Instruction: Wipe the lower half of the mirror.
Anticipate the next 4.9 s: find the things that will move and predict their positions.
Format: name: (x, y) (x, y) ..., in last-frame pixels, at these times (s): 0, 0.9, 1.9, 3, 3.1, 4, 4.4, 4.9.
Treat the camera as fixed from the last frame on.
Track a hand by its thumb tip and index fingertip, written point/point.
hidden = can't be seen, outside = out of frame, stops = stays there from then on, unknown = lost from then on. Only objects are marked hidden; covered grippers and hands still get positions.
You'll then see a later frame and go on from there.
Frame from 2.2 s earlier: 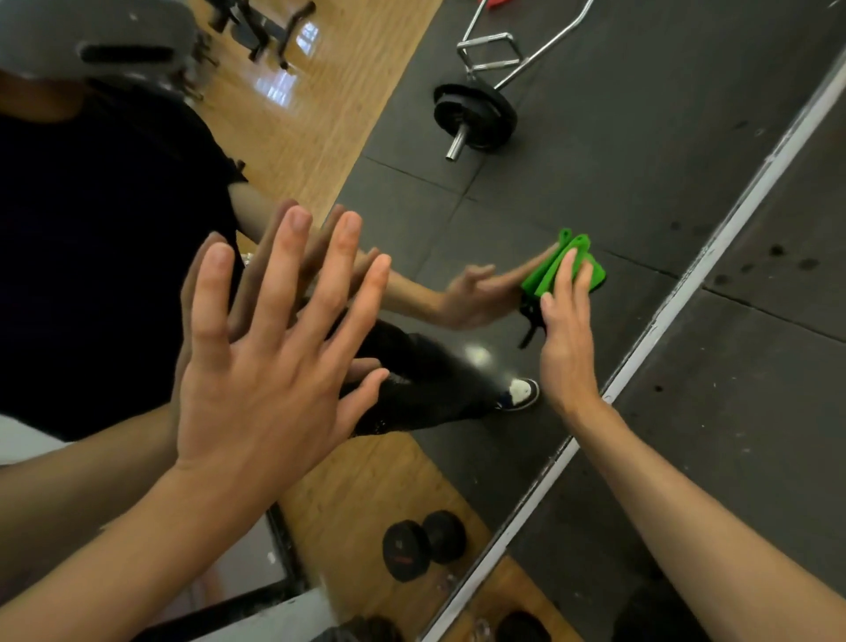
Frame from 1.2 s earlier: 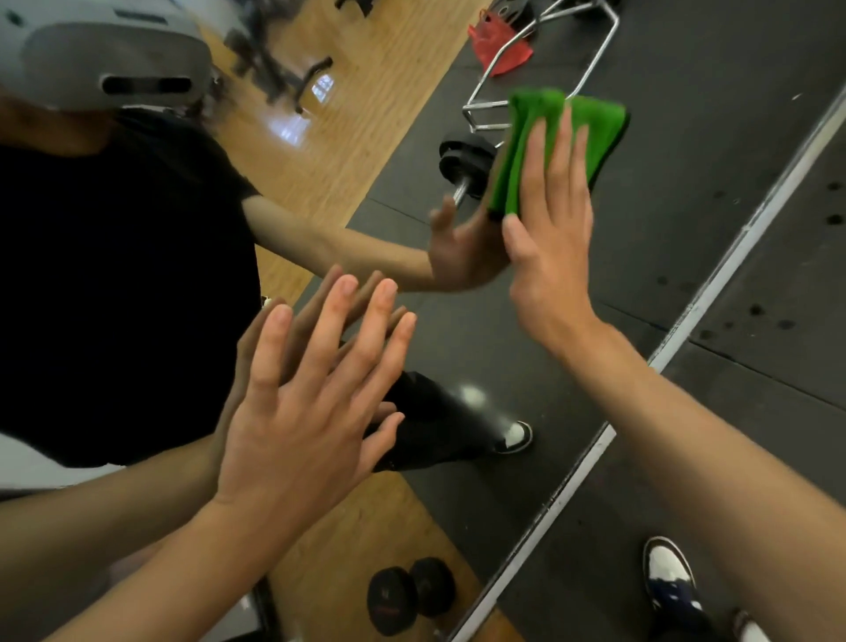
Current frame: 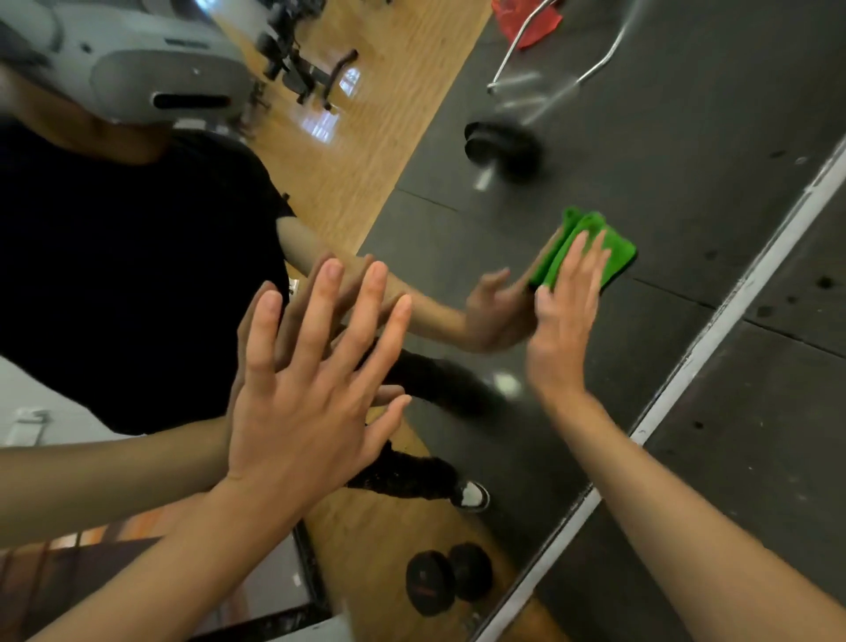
green cleaning cloth: (588, 254) (476, 412) (373, 594) (422, 474) (390, 543) (387, 516) (354, 595) (342, 548)
left hand: (398, 371)/(388, 281) (375, 531)/(376, 443) (278, 613)/(256, 566) (279, 612)/(256, 568) (278, 611)/(256, 566) (278, 610)/(255, 565) (280, 615)/(257, 567) (273, 613)/(254, 568)
right hand: (544, 285)/(588, 235) (436, 440)/(474, 390) (328, 623)/(363, 581) (395, 498)/(427, 450) (354, 568)/(385, 531) (360, 542)/(391, 491) (307, 630)/(343, 574) (309, 595)/(316, 546)

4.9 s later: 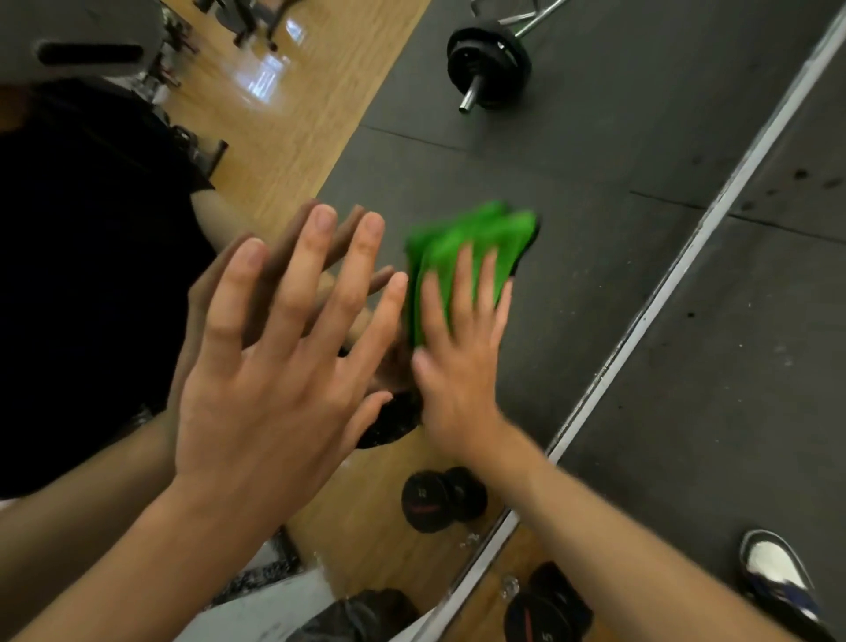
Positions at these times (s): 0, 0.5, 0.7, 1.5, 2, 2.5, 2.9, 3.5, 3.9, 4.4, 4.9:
green cleaning cloth: (473, 262) (570, 167) (453, 391) (509, 319) (497, 354) (503, 281) (556, 130) (589, 172) (538, 318) (488, 391) (476, 327)
right hand: (419, 341)/(434, 266) (518, 207)/(569, 147) (408, 435)/(437, 377) (476, 356)/(502, 300) (454, 397)/(491, 341) (449, 338)/(486, 270) (495, 170)/(543, 105) (546, 198)/(585, 152) (511, 334)/(544, 297) (464, 426)/(493, 373) (424, 384)/(452, 319)

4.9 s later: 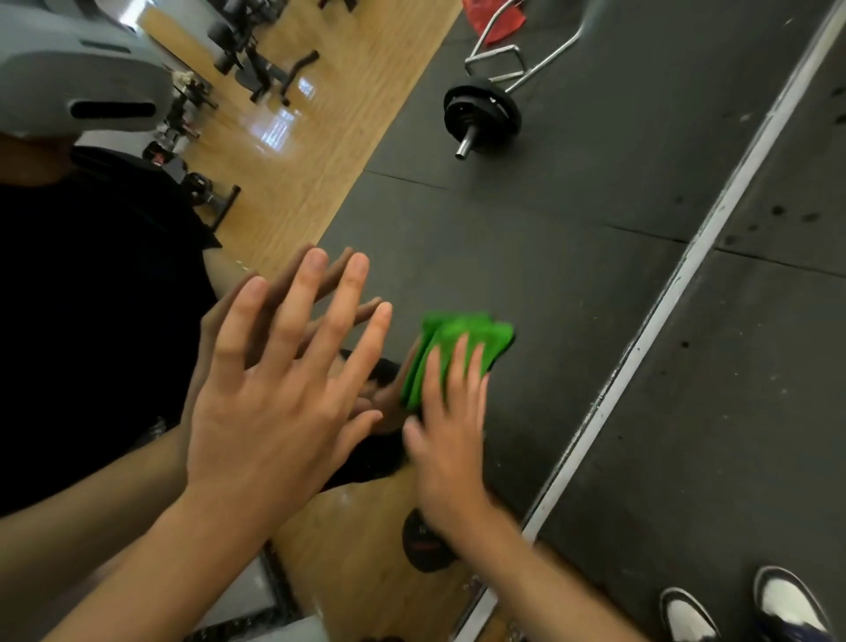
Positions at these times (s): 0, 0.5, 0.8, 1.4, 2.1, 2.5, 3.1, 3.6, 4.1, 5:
green cleaning cloth: (460, 353) (496, 218) (437, 422) (431, 457) (443, 425) (486, 328) (446, 403) (332, 594) (341, 503) outside
left hand: (364, 387)/(358, 290) (360, 391)/(359, 291) (372, 384)/(364, 296) (368, 383)/(357, 293) (371, 375)/(361, 290) (372, 379)/(365, 291) (259, 597)/(236, 518) outside/(123, 607) outside/(133, 607) outside/(138, 615)
right hand: (413, 407)/(437, 346) (444, 260)/(478, 193) (401, 466)/(408, 410) (390, 507)/(408, 451) (411, 474)/(424, 416) (443, 366)/(470, 314) (413, 430)/(447, 364) (285, 640)/(323, 576) (294, 537)/(330, 475) outside

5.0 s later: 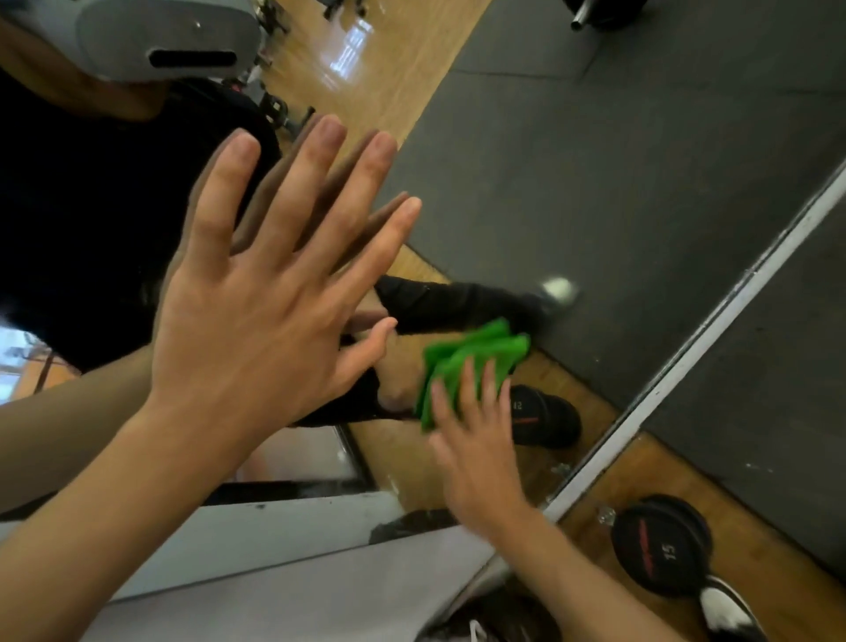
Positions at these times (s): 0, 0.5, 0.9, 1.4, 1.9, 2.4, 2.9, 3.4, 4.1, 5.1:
green cleaning cloth: (475, 371) (445, 430) (510, 287) (536, 280) (510, 322) (524, 304) (501, 339) (464, 402) (464, 402) (466, 375)
left hand: (394, 306)/(409, 182) (391, 309)/(406, 186) (391, 310)/(408, 187) (395, 312)/(413, 188) (394, 313)/(413, 184) (401, 317)/(416, 185) (395, 314)/(409, 187) (392, 309)/(409, 185) (339, 492)/(339, 403) (285, 503)/(289, 434)
right hand: (440, 421)/(440, 365) (405, 477)/(418, 419) (453, 347)/(484, 276) (482, 326)/(517, 257) (453, 367)/(486, 303) (460, 348)/(506, 278) (443, 383)/(485, 319) (414, 448)/(444, 390) (429, 442)/(451, 386) (407, 409)/(458, 356)

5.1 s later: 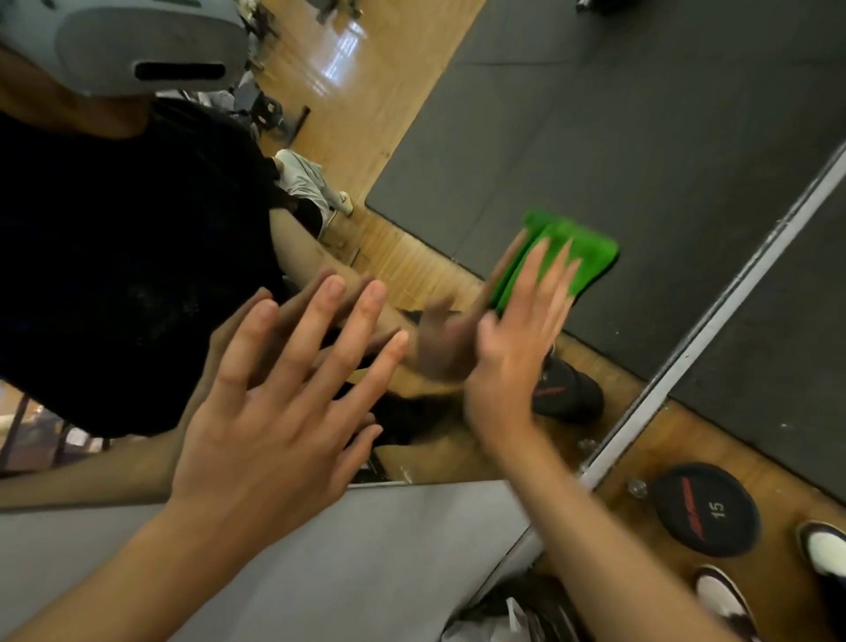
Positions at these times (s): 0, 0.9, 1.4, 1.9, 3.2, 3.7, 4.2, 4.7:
green cleaning cloth: (555, 262) (470, 399) (525, 270) (349, 388) (428, 405) (442, 394) (450, 396) (579, 268)
left hand: (362, 400)/(376, 309) (386, 406)/(381, 308) (304, 437)/(292, 318) (253, 401)/(216, 262) (265, 413)/(231, 276) (263, 426)/(238, 275) (366, 447)/(371, 351) (359, 434)/(359, 339)
right hand: (487, 306)/(542, 247) (433, 448)/(435, 396) (477, 319)/(507, 247) (334, 488)/(288, 433) (390, 476)/(374, 420) (384, 446)/(406, 375) (399, 453)/(409, 385) (523, 310)/(568, 247)

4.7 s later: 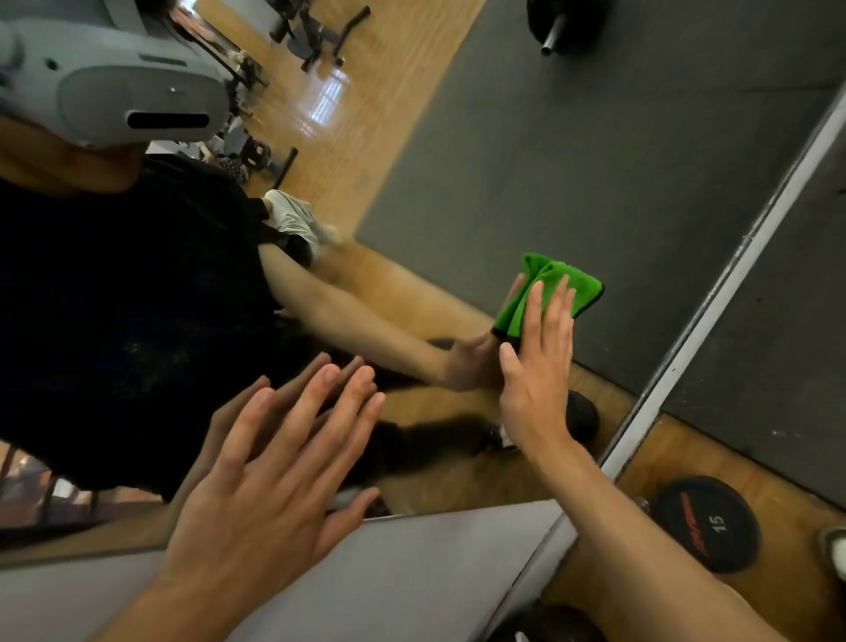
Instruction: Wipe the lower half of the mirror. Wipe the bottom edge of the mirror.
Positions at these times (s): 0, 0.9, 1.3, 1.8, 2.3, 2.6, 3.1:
green cleaning cloth: (551, 295) (466, 388) (530, 219) (453, 184) (516, 361) (383, 175) (551, 228)
left hand: (348, 469)/(344, 375) (350, 463)/(354, 380) (341, 462)/(342, 375) (341, 469)/(338, 378) (356, 460)/(357, 375) (347, 474)/(342, 386) (358, 485)/(354, 404)
right hand: (502, 337)/(539, 277) (422, 441)/(437, 379) (474, 270)/(510, 191) (396, 250)/(406, 152) (479, 404)/(498, 343) (359, 278)/(324, 189) (493, 275)/(525, 201)

